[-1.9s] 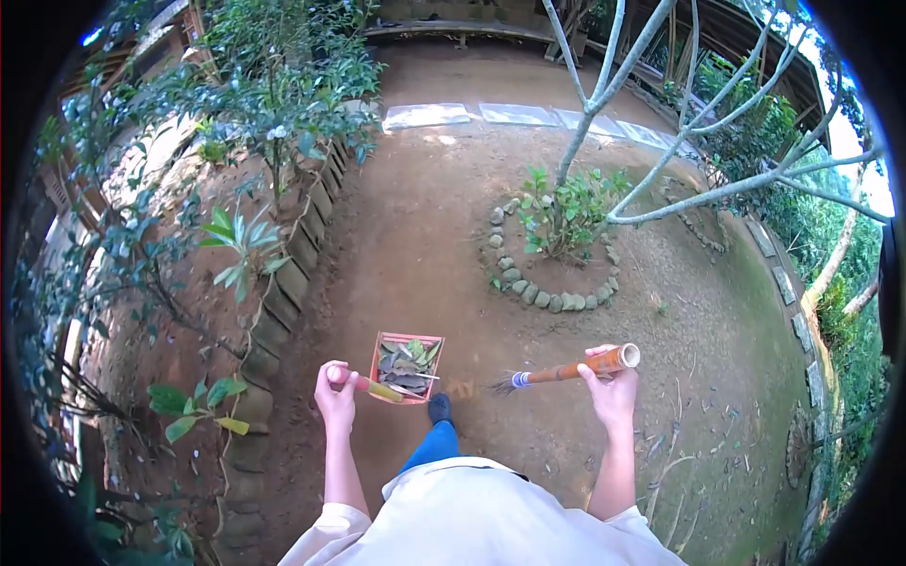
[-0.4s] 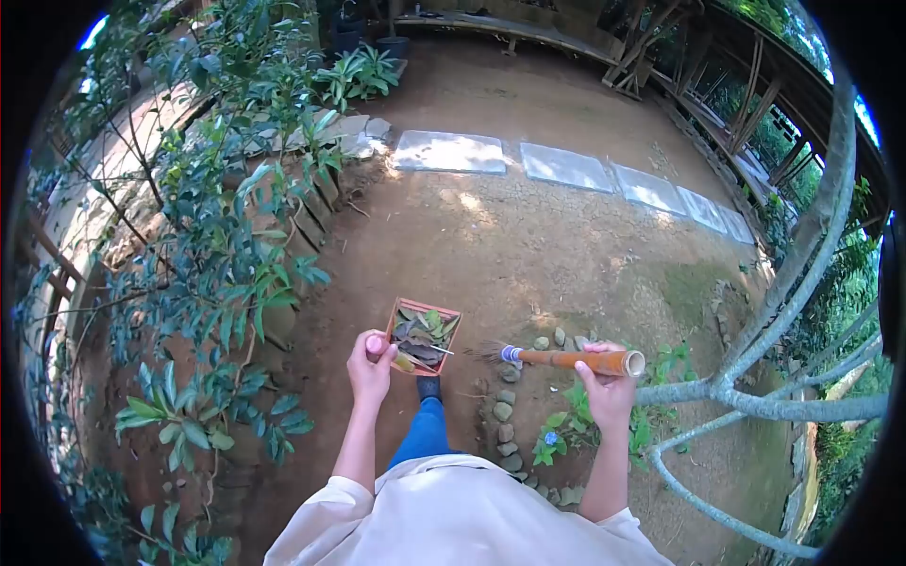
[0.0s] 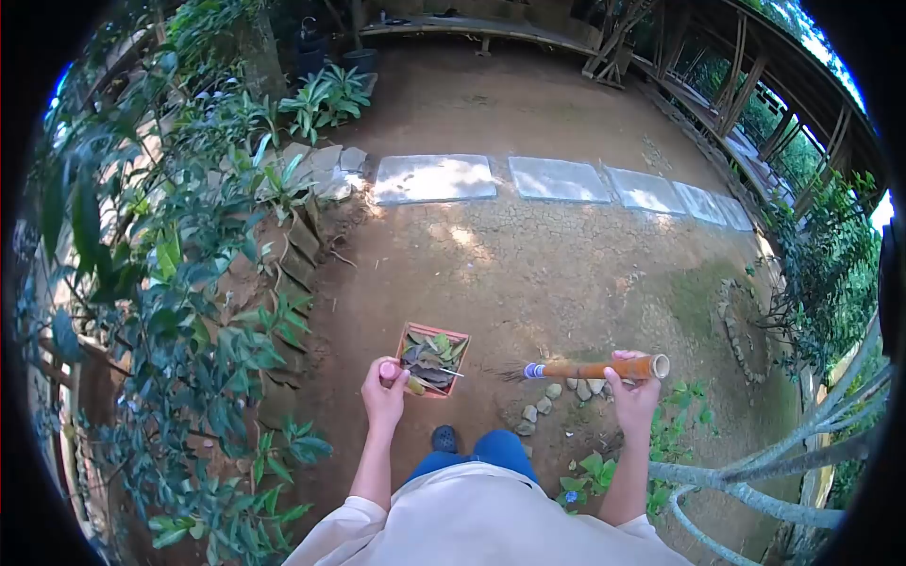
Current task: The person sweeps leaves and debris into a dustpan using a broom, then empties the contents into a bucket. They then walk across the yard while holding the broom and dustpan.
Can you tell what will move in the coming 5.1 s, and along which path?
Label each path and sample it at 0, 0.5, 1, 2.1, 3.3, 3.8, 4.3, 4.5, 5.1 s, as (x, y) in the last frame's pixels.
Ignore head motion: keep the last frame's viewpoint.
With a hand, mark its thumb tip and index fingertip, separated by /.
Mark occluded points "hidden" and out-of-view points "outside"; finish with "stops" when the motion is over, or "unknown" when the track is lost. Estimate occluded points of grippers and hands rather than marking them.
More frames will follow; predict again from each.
orange long-handled dustpan: (428, 364) (444, 211) (443, 123) (432, 53) (424, 28) (422, 21) (412, 20) (408, 16) (399, 12)
bamboo-handled stick broom: (580, 371) (561, 214) (531, 122) (474, 47) (446, 13) (443, 8) (433, 7) (428, 4) (414, 1)
pile of green and brown leaves: (432, 358) (470, 130) (460, 58) (441, 13) (429, 2) outside outside outside outside
left hand: (406, 374)/(395, 364) (418, 216)/(410, 207) (418, 128)/(412, 124) (420, 54)/(416, 51) (416, 29)/(414, 27) (414, 21)/(412, 20) (406, 20)/(405, 19) (404, 16)/(402, 16) (393, 13)/(392, 12)
right hand: (608, 373)/(625, 358) (578, 215)/(588, 205) (541, 122)/(547, 114) (477, 46)/(479, 43) (448, 13)/(453, 4) (443, 7)/(446, 3) (433, 4)/(435, 2) (429, 1)/outside outside

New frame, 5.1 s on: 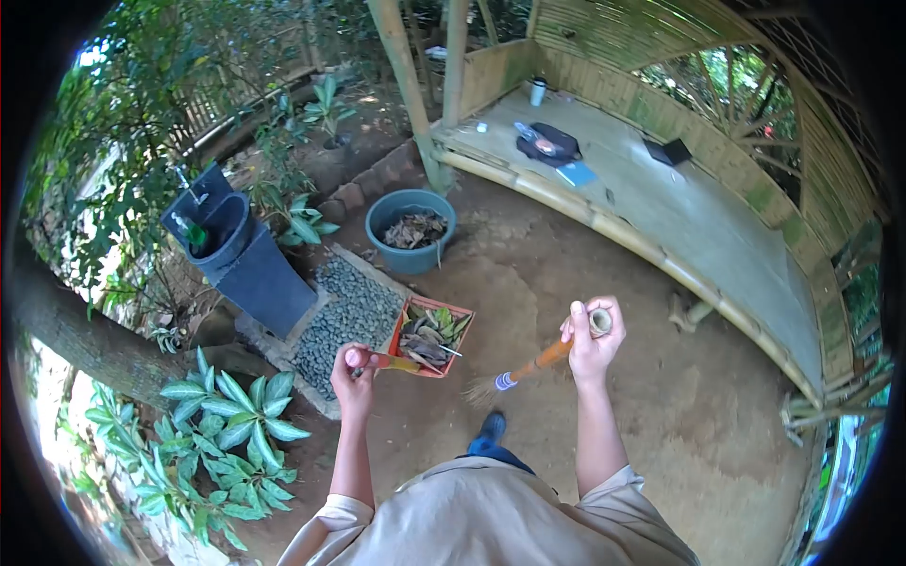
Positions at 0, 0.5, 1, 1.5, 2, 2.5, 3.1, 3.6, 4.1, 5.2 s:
orange long-handled dustpan: (425, 342) (423, 223) (390, 146) (395, 159) (398, 176) (404, 159) (398, 145) (406, 162) (402, 143) (395, 137)
bamboo-handled stick broom: (541, 359) (535, 211) (476, 132) (452, 114) (456, 112) (467, 111) (469, 108) (470, 111) (469, 109) (452, 126)
pile of green and brown leaves: (432, 335) (422, 235) (394, 165) (404, 178) (409, 192) (421, 191) stops
left hand: (374, 357)/(364, 349) (382, 242)/(374, 234) (382, 169)/(385, 159) (411, 185)/(409, 182) (421, 204)/(406, 210) (433, 192)/(413, 193) (430, 187)/(409, 181) (434, 201)/(415, 195) (436, 184)/(426, 179) (392, 148)/(396, 155)
right hand: (573, 305)/(585, 314) (541, 177)/(551, 182) (486, 109)/(494, 110) (454, 100)/(461, 101) (452, 98)/(458, 99) (457, 99)/(464, 100) (461, 95)/(467, 96) (462, 98)/(468, 98) (462, 95)/(467, 97) (435, 115)/(441, 115)

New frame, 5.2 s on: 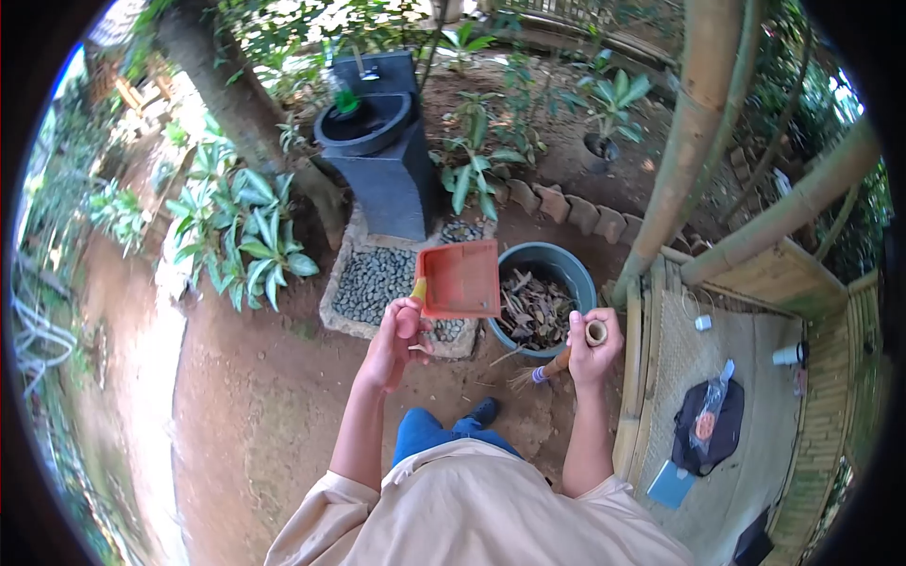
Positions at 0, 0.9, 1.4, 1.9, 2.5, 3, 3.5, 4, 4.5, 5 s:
orange long-handled dustpan: (453, 283) (253, 554) outside (215, 559) (146, 522) (118, 499) (98, 484) (89, 487) (82, 472) (70, 455)
bamboo-handled stick broom: (559, 362) (255, 478) (181, 476) (128, 449) (104, 460) (94, 454) (82, 449) (77, 454) (70, 443) (62, 434)
left hand: (398, 305)/(415, 309) (248, 557)/(240, 560) outside outside (152, 543)/(153, 547) (121, 513)/(121, 517) (102, 497)/(102, 500) (92, 495)/(91, 497) (83, 480)/(83, 482) (72, 465)/(72, 468)
right hand: (573, 315)/(583, 325) (214, 432)/(229, 438) (145, 437)/(152, 440) (107, 424)/(112, 424) (89, 440)/(92, 440) (83, 439)/(85, 439) (76, 441)/(75, 438) (72, 447)/(70, 444) (66, 437)/(65, 434) (61, 434)/(60, 431)

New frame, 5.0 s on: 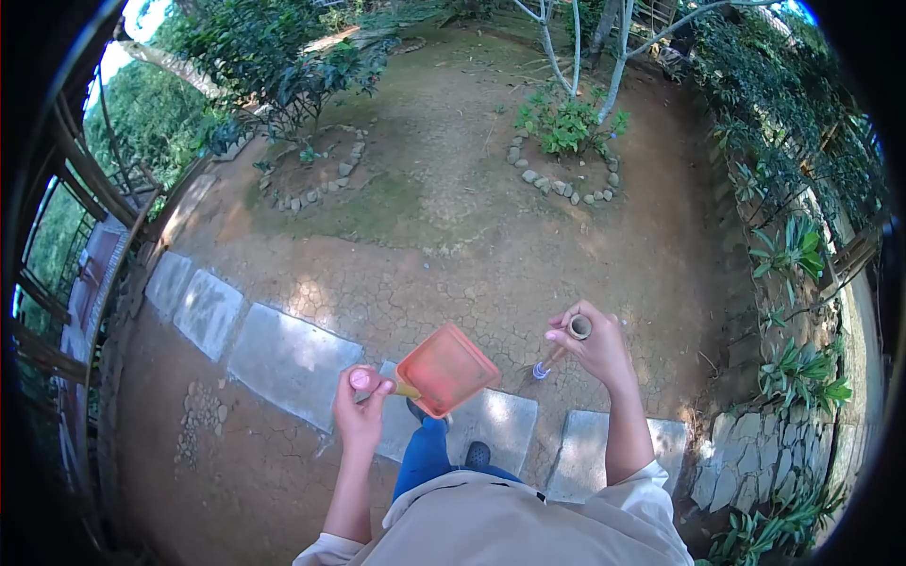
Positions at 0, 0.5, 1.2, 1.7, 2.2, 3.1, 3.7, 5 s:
orange long-handled dustpan: (442, 372) (397, 203) (398, 106) (406, 69) (412, 43) (435, 21) (440, 16) (464, 18)
bamboo-handled stick broom: (556, 352) (477, 176) (455, 75) (447, 48) (440, 25) (457, 8) (458, 2) (483, 12)
left hand: (387, 384)/(369, 370) (370, 209)/(361, 200) (376, 106)/(369, 103) (394, 69)/(389, 67) (405, 45)/(401, 43) (429, 22)/(425, 21) (434, 17)/(432, 16) (457, 17)/(455, 16)
right hand: (551, 333)/(569, 328) (481, 160)/(497, 156) (462, 66)/(470, 66) (453, 41)/(457, 41) (448, 19)/(451, 18) (461, 5)/(464, 5) outside (485, 10)/(486, 12)

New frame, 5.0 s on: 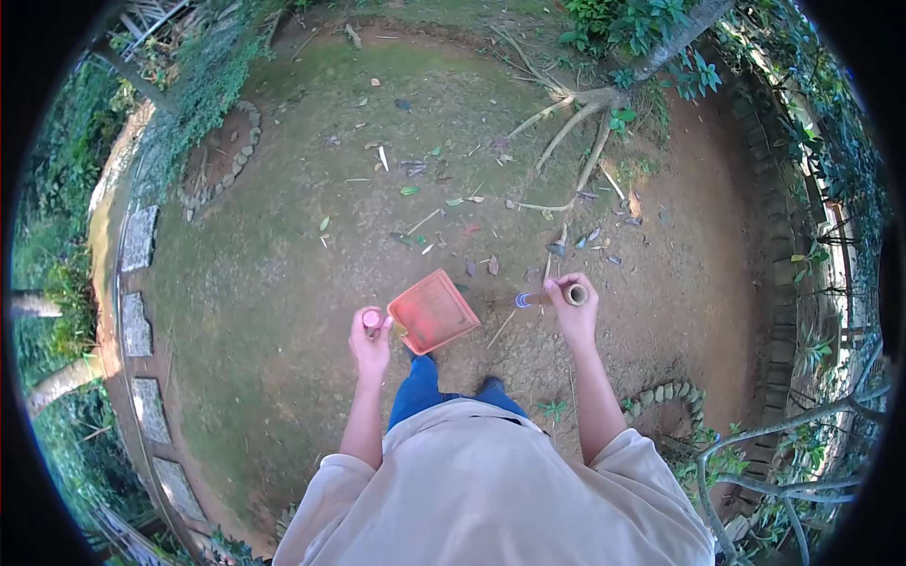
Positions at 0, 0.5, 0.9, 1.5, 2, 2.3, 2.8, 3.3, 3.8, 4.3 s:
orange long-handled dustpan: (428, 314) (401, 259) (403, 252) (401, 254) (394, 260) (392, 260) (390, 267) (379, 267) (366, 261) (367, 253)
bamboo-handled stick broom: (542, 299) (509, 231) (484, 230) (442, 223) (440, 252) (415, 248) (432, 223) (400, 242) (388, 209) (412, 153)
small bunch of fallen leaves and debris: (477, 269) (477, 269) (471, 255) (415, 264) (410, 267) (396, 267) (406, 289) (392, 291) (382, 284) (381, 283)
left hand: (388, 318)/(376, 310) (382, 270)/(377, 261) (397, 269)/(392, 260) (393, 272)/(388, 264) (385, 281)/(379, 275) (383, 282)/(377, 275) (359, 279)/(353, 277) (360, 281)/(354, 280) (344, 278)/(338, 276) (343, 273)/(337, 274)
right hand: (550, 279)/(557, 289) (506, 233)/(517, 243) (465, 258)/(478, 263) (436, 248)/(452, 256) (407, 278)/(423, 282) (407, 272)/(423, 278) (437, 241)/(450, 250) (408, 257)/(421, 265) (393, 225)/(418, 211) (388, 177)/(402, 160)

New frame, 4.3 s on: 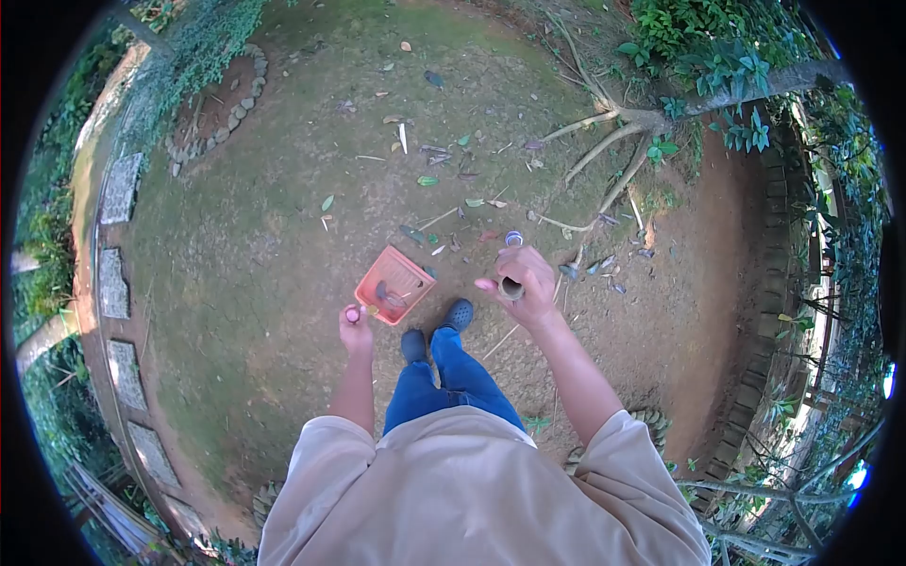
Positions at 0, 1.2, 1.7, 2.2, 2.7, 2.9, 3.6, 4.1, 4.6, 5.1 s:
orange long-handled dustpan: (392, 286) (394, 284) (397, 288) (398, 293) (398, 294) (399, 300) (376, 298) stops
bamboo-handled stick broom: (512, 262) (517, 277) (477, 329) (528, 325) (485, 359) (483, 349) (475, 313) (474, 336) (492, 319) (477, 337)
left hand: (363, 308)/(356, 306) (377, 309)/(369, 303) (384, 309)/(377, 301) (388, 317)/(380, 309) (392, 318)/(384, 311) (386, 318)/(378, 312) (363, 317)/(354, 312) (362, 319)/(354, 314) (366, 319)/(359, 314) (354, 320)/(346, 315)
right hand: (474, 283)/(500, 271) (536, 335)/(542, 306) (533, 390)/(530, 357) (559, 386)/(559, 364) (536, 417)/(534, 391) (535, 417)/(534, 389) (521, 368)/(520, 346) (531, 393)/(533, 366) (519, 380)/(528, 354) (538, 402)/(541, 369)

